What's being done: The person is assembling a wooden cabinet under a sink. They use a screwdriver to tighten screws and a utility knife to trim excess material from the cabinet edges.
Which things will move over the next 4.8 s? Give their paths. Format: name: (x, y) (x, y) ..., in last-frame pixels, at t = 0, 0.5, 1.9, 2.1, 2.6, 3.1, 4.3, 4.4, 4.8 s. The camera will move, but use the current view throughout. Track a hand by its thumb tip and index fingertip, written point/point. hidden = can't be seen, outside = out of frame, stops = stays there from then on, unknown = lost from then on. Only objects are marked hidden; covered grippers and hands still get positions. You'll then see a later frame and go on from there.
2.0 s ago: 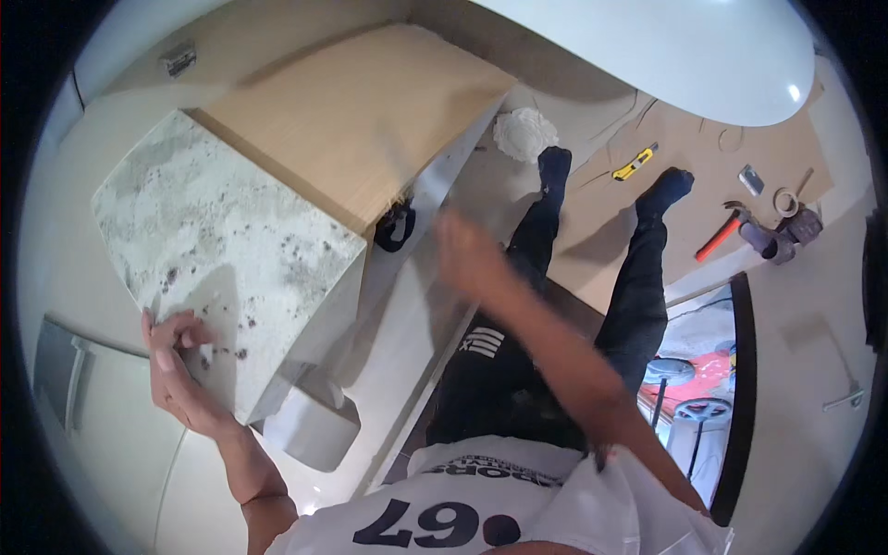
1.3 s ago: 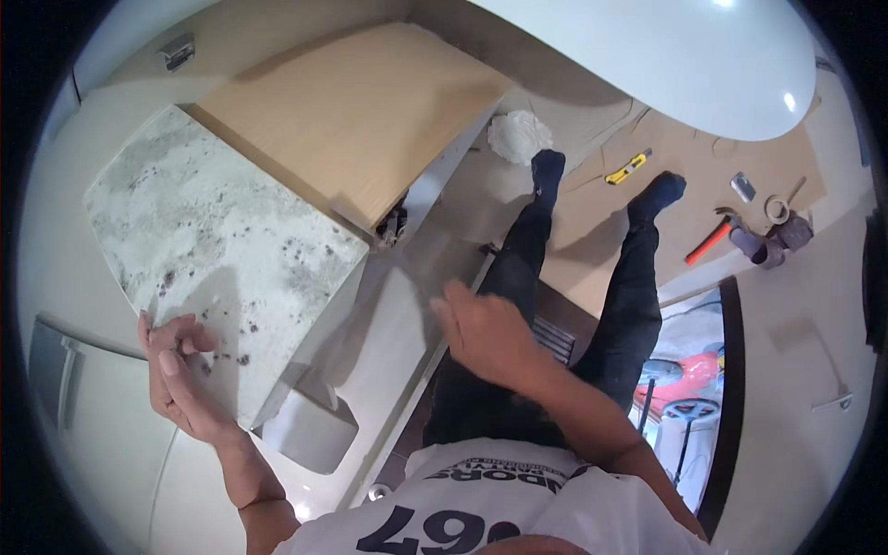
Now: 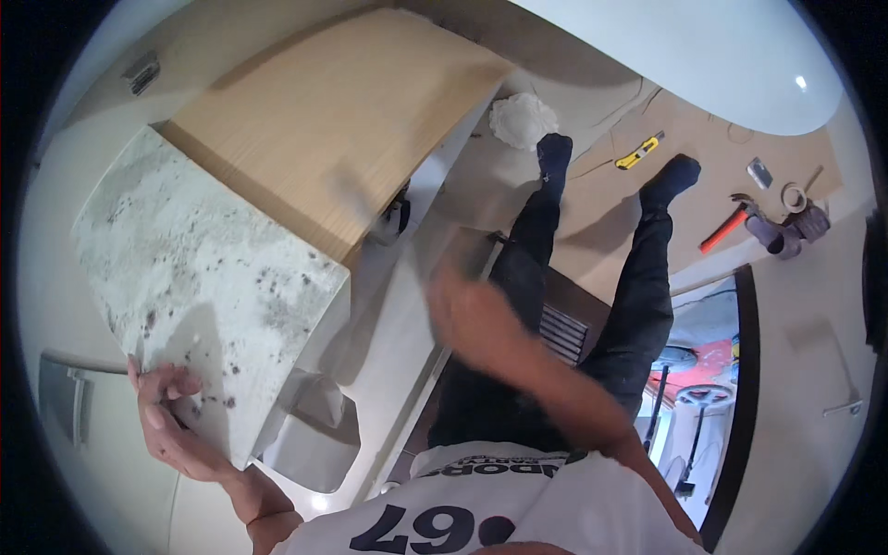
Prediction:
metal file with red and black handle: (400, 244) (400, 268) (410, 260) (420, 190) (466, 119) (422, 218) (435, 208) (445, 186) (479, 110)
left hand: (154, 413)/(167, 361) (144, 415)/(161, 364) (127, 411)/(144, 364) (164, 411)/(159, 360) (122, 412)/(141, 356) (146, 413)/(163, 366) (142, 414)/(152, 366) (138, 406)/(148, 356) (137, 402)/(148, 354)
right hand: (427, 292)/(441, 287) (430, 304)/(440, 296) (427, 293)/(431, 280) (424, 213)/(426, 212) (462, 139)/(465, 140) (446, 247)/(448, 246) (468, 233)/(466, 234) (486, 164)/(486, 168) (473, 140)/(477, 151)

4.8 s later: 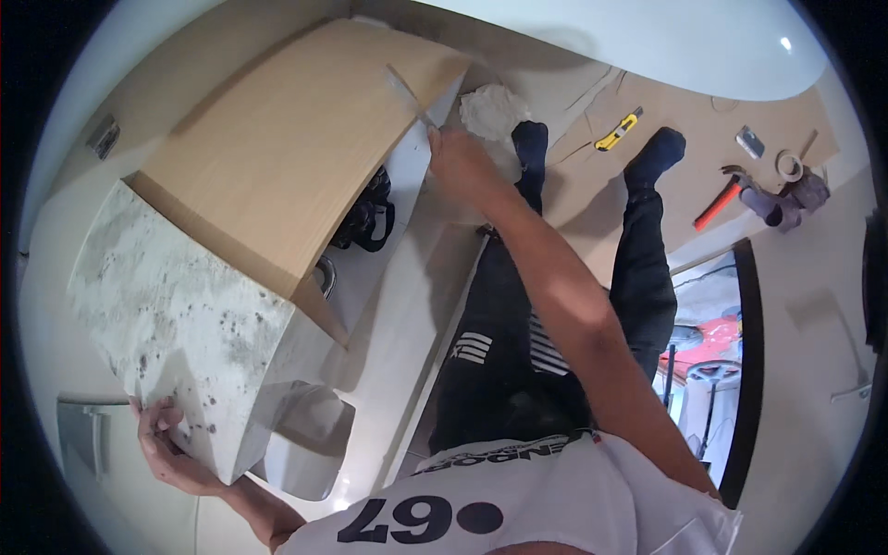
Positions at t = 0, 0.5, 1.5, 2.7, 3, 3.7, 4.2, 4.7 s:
metal file with red and black handle: (427, 122) (390, 215) (385, 248) (391, 180) (393, 167) (528, 191) (581, 206) (590, 191)
left hand: (150, 443)/(154, 402) (161, 455)/(162, 412) (156, 453)/(161, 413) (149, 441)/(161, 401) (148, 442)/(161, 401) (156, 436)/(164, 405) (362, 374)/(356, 326) (351, 171)/(336, 147)
right hand: (425, 155)/(433, 164) (411, 236)/(422, 235) (407, 259)/(417, 258) (403, 201)/(417, 214) (405, 184)/(416, 195) (433, 229)/(436, 221) (582, 219)/(575, 227) (592, 205)/(573, 217)

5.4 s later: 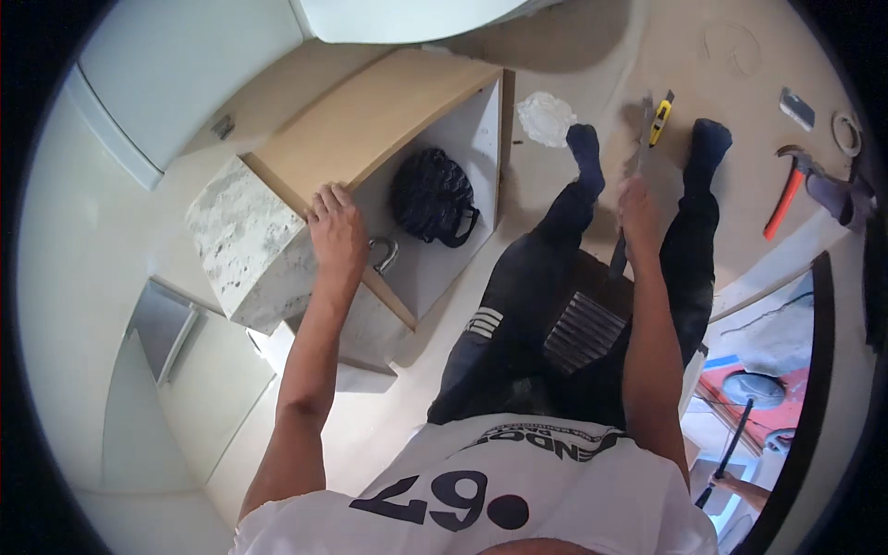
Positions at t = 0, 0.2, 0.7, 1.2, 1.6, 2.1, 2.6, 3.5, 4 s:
metal file with red and black handle: (638, 169) (636, 172) (638, 173) (644, 171) (653, 176) (651, 170) (644, 171) (647, 167) (480, 229)
left hand: (342, 213)/(335, 186) (353, 229)/(346, 205) (335, 217)/(333, 180) (378, 171)/(376, 149) (348, 207)/(336, 187) (359, 222)/(338, 198) (357, 239)/(311, 217) (358, 231)/(333, 204) (203, 282)/(193, 272)
right hand: (635, 179)/(615, 193) (634, 179)/(617, 192) (629, 180)/(625, 190) (634, 181)/(631, 190) (642, 176)/(640, 186) (639, 173)/(634, 178) (639, 169)/(631, 177) (640, 167)/(631, 176) (487, 243)/(493, 249)

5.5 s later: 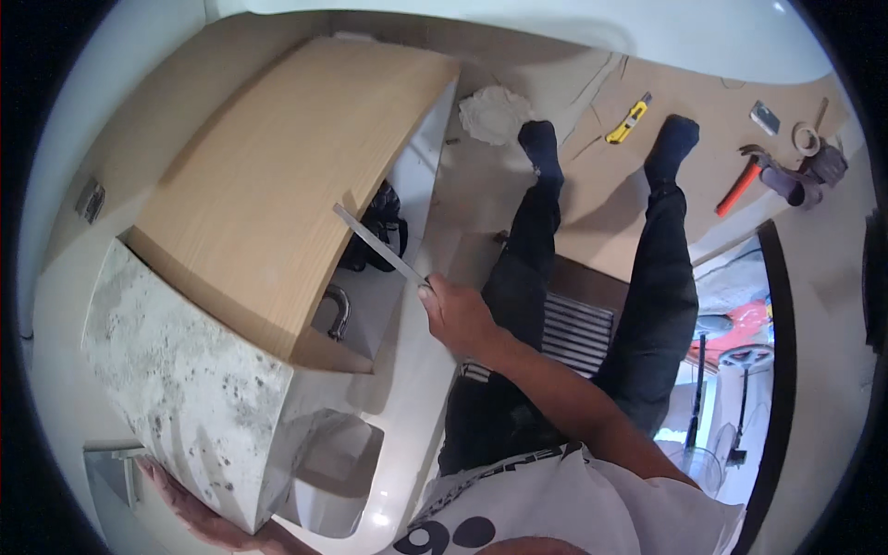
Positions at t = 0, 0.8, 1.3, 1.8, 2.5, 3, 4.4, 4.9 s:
metal file with red and black handle: (404, 268) (435, 213) (436, 127) (435, 131) (446, 105) (412, 196) (609, 80) (590, 82)
left hand: (177, 511)/(147, 472) (186, 507)/(160, 468) (174, 484)/(140, 457) (187, 492)/(148, 468) (174, 460)/(137, 437) (173, 475)/(145, 455) (169, 424)/(133, 400) (156, 457)/(124, 431)
right hand: (421, 278)/(425, 273) (453, 239)/(458, 222) (446, 147)/(455, 151) (441, 152)/(453, 160) (444, 149)/(449, 147) (426, 222)/(444, 226) (610, 98)/(615, 87) (630, 103)/(642, 110)

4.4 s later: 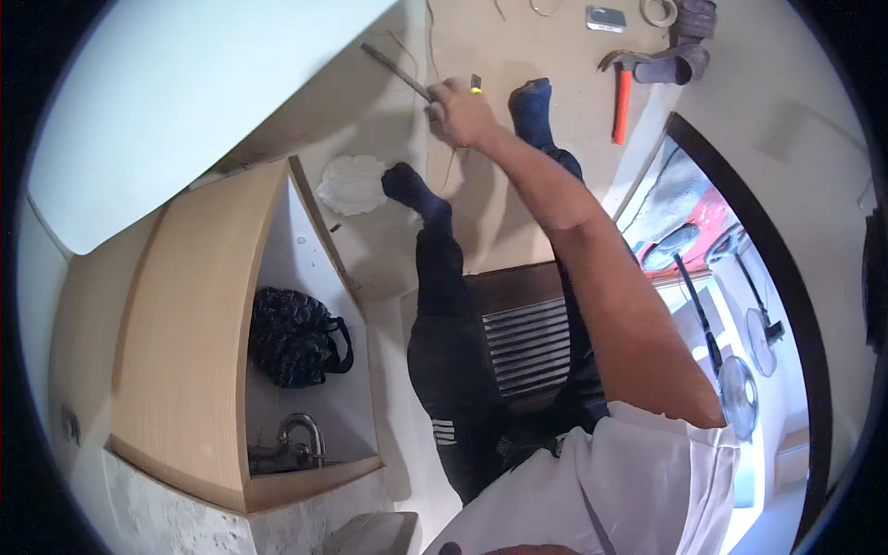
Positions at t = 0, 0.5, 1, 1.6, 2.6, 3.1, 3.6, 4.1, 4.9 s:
metal file with red and black handle: (423, 92) (405, 107) stops
yellow utility knife: (475, 100) (475, 107) (334, 198) (313, 176) (297, 459) (282, 386) (297, 473) (273, 299) (372, 175)
right hand: (437, 107)/(437, 93) (466, 97)/(482, 94) (313, 167)/(313, 163) (293, 160)/(297, 156) (253, 433)/(246, 425) (257, 383)/(249, 375) (268, 479)/(262, 471) (251, 288)/(255, 282) (293, 152)/(299, 145)

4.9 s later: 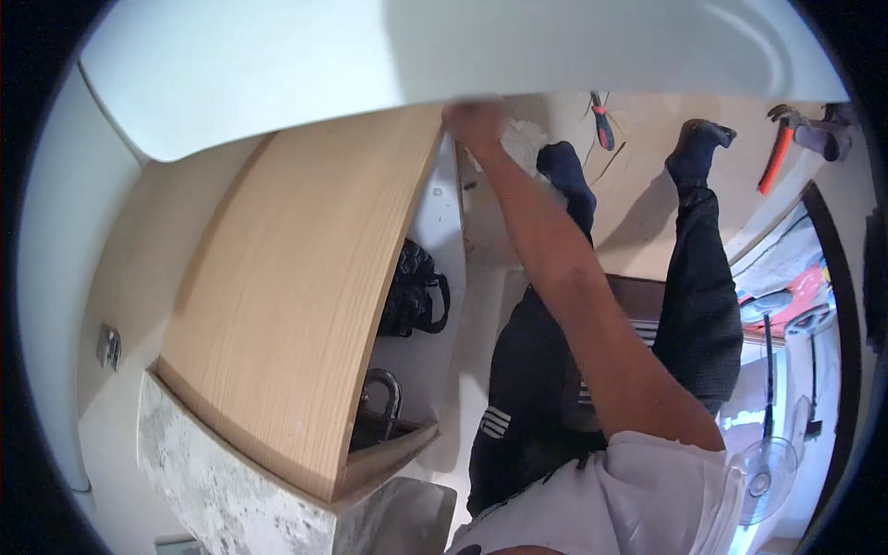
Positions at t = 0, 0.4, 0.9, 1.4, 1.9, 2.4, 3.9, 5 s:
yellow utility knife: (543, 147) (574, 120) (637, 93) stops
small gray sanding block: (779, 66) (779, 66) (764, 61) (601, 219) (364, 452) (337, 434) (390, 341) (352, 352)
left hand: outside (251, 532)/(212, 510) (265, 546)/(229, 527) outside outside outside outside outside
right hand: (448, 98)/(454, 92) (566, 91)/(563, 88) (758, 62)/(760, 40) (614, 173)/(600, 166) (377, 409)/(340, 418) (352, 456)/(314, 456) (388, 330)/(347, 312) (377, 360)/(341, 342)

